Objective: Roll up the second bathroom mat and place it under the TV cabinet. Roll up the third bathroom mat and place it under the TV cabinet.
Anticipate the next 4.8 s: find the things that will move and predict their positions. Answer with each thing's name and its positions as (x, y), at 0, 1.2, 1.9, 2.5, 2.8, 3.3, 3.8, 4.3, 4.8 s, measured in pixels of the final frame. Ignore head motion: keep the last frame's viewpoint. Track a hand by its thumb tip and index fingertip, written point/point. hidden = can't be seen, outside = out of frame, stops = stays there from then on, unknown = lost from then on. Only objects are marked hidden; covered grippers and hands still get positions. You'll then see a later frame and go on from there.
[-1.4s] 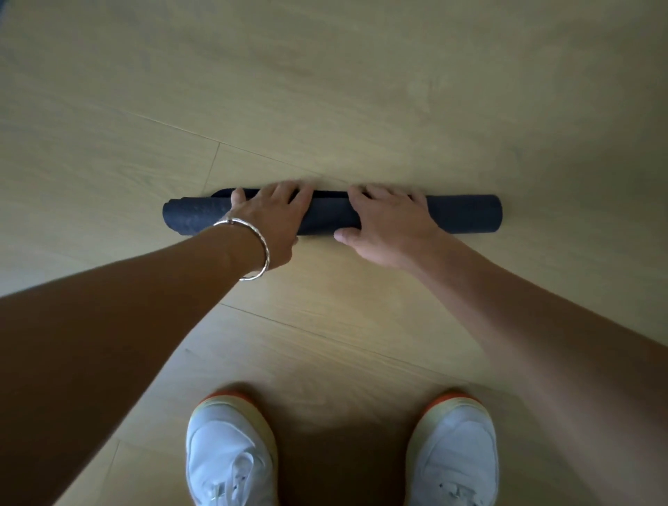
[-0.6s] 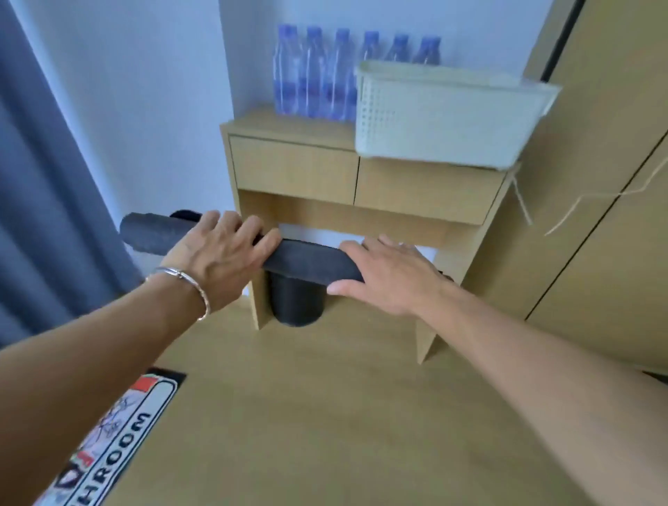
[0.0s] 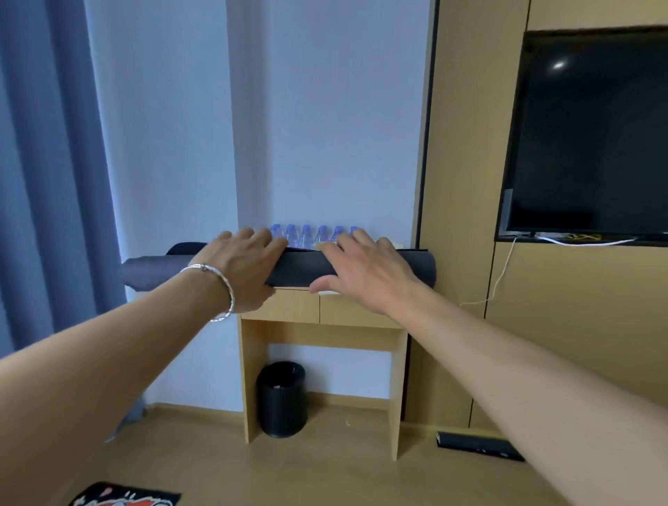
cartoon bathroom mat with dark backing: (284, 268) (474, 260) (381, 346) (332, 396) (325, 406) (334, 402) (344, 408) (338, 404) (345, 407)
left hand: (279, 279)/(281, 246) (459, 226)/(446, 251) (358, 351)/(357, 325) (317, 414)/(318, 400) (310, 427)/(315, 412) (314, 419)/(320, 403) (307, 435)/(310, 419) (330, 429)/(332, 414) (323, 433)/(324, 419)
right hand: (307, 282)/(323, 243) (505, 289)/(506, 233) (404, 356)/(387, 317) (343, 417)/(336, 393) (333, 424)/(329, 413) (350, 414)/(345, 407) (356, 418)/(363, 417) (354, 414)/(352, 407) (357, 418)/(359, 403)

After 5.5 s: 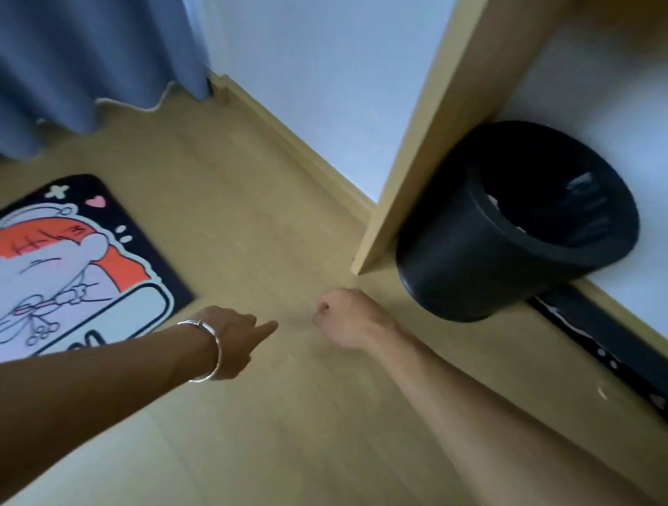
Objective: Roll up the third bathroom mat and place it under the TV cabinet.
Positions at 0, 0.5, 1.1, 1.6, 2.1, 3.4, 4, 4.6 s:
cartoon bathroom mat with dark backing: (63, 276) (63, 276) (63, 276) outside outside (34, 307) (33, 308) (23, 331)
left hand: (254, 347)/(281, 311) (76, 446)/(60, 353) (52, 410)/(18, 364) (85, 387)/(49, 366) (93, 365)/(54, 343) (107, 334)/(109, 320) outside outside
right hand: (322, 312)/(322, 319) (142, 343)/(152, 354) (141, 279)/(166, 265) (142, 271)/(146, 269) (139, 274)/(134, 269) (129, 263)/(136, 249) (118, 503)/(96, 441) (138, 368)/(132, 372)

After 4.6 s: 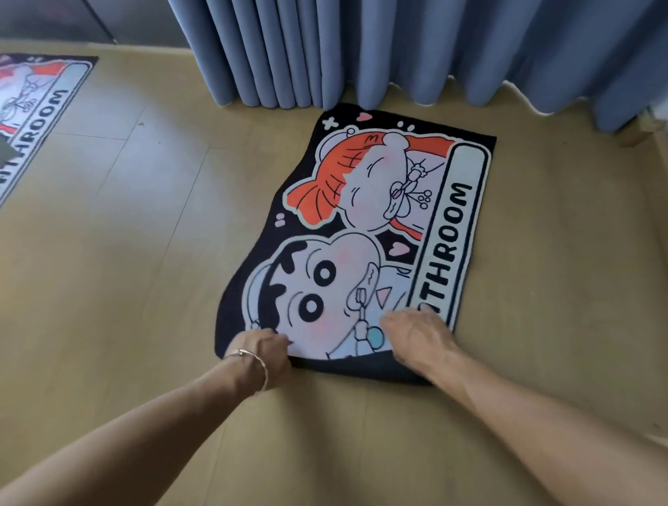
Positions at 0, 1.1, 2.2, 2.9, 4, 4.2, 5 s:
cartoon bathroom mat with dark backing: (360, 238) (380, 254) (377, 254) (375, 248) (367, 257) (364, 256) (365, 241)
left hand: (280, 347)/(280, 349) (345, 374)/(356, 368) (327, 381)/(341, 365) (328, 378)/(342, 342) (351, 366)/(365, 345) (337, 360)/(357, 348) (363, 325)/(338, 302)
right hand: (398, 330)/(387, 325) (403, 409)/(399, 398) (407, 394)/(406, 375) (405, 380)/(407, 357) (448, 400)/(413, 363) (414, 392)/(405, 357) (392, 326)/(391, 301)

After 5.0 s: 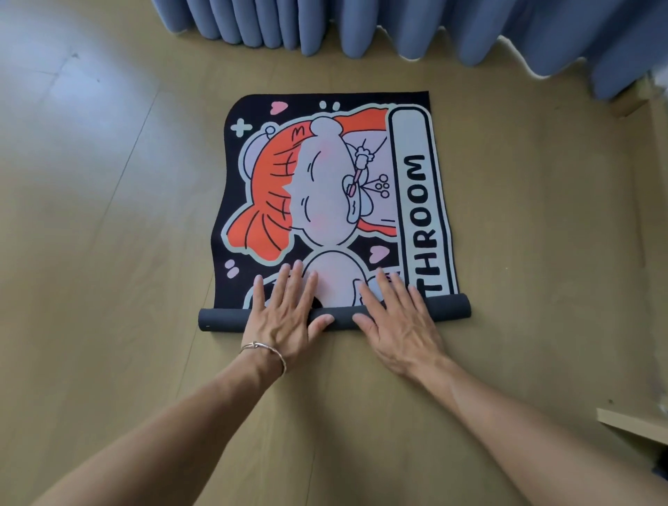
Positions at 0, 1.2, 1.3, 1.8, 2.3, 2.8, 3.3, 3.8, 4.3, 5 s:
cartoon bathroom mat with dark backing: (334, 214) (332, 188) (338, 193) (341, 258) (337, 240) (337, 224) (345, 280) (341, 277) (330, 258) (325, 225)
left hand: (327, 305)/(303, 279) (308, 263)/(325, 240) (310, 268)/(328, 249) (316, 322)/(329, 299) (328, 328)/(317, 279) (293, 272)/(305, 246) (310, 341)/(308, 312) (297, 330)/(306, 302) (326, 297)/(306, 242) (319, 243)/(313, 206)
right hand: (356, 308)/(359, 280) (344, 273)/(350, 232) (348, 278)/(351, 243) (354, 355)/(367, 323) (337, 306)/(352, 261) (362, 281)/(345, 239) (347, 339)/(350, 284) (329, 326)/(336, 266) (352, 340)/(358, 277) (325, 249)/(339, 211)

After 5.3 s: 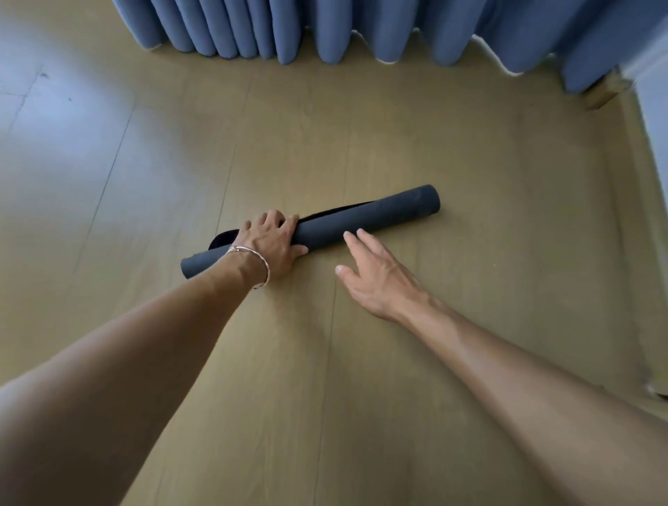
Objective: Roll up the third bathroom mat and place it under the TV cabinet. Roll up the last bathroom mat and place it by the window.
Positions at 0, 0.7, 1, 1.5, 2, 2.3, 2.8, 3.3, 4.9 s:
cartoon bathroom mat with dark backing: (315, 231) (426, 259) (521, 251) (649, 246) (641, 244) (633, 221) hidden hidden hidden
left hand: (307, 244)/(297, 215) (402, 246)/(405, 246) (480, 263)/(463, 227) (563, 279)/(550, 249) (499, 291)/(488, 266) (358, 207)/(356, 181) unknown
right hand: (338, 261)/(347, 226) (400, 209)/(404, 225) (487, 212)/(504, 204) (606, 250)/(641, 211) (620, 260)/(655, 228) (421, 201)/(429, 193) unknown

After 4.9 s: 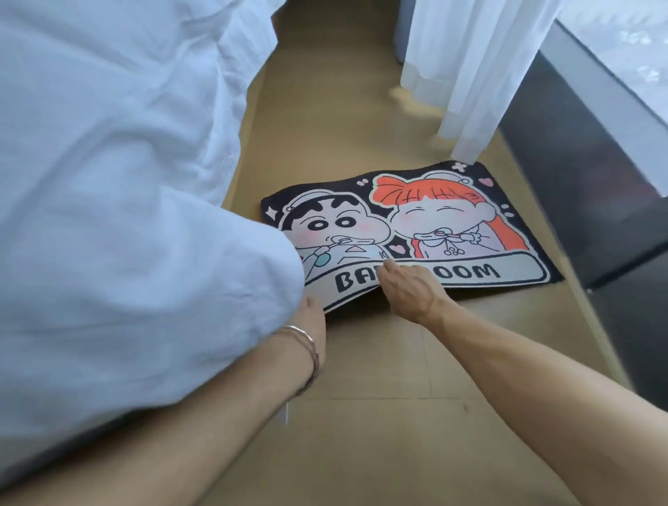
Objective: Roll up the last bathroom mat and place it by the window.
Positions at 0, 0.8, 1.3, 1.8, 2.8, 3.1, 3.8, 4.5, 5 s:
cartoon bathroom mat with dark backing: (397, 232) (441, 362) (434, 367) (408, 288) (403, 300) stops
left hand: (317, 323)/(315, 295) (369, 424)/(354, 387) (335, 417)/(323, 428) (356, 390)/(356, 356) (374, 443)/(393, 433) (358, 464)/(367, 469) (391, 417)/(383, 415) (346, 470)/(387, 425) (377, 422)/(395, 409)
right hand: (389, 280)/(380, 272) (558, 477)/(566, 471) (597, 475)/(589, 490) (479, 369)/(489, 377) (468, 445)/(459, 442) (469, 476)/(456, 460) (497, 456)/(475, 441) (493, 461)/(466, 428) (470, 435)/(455, 418)

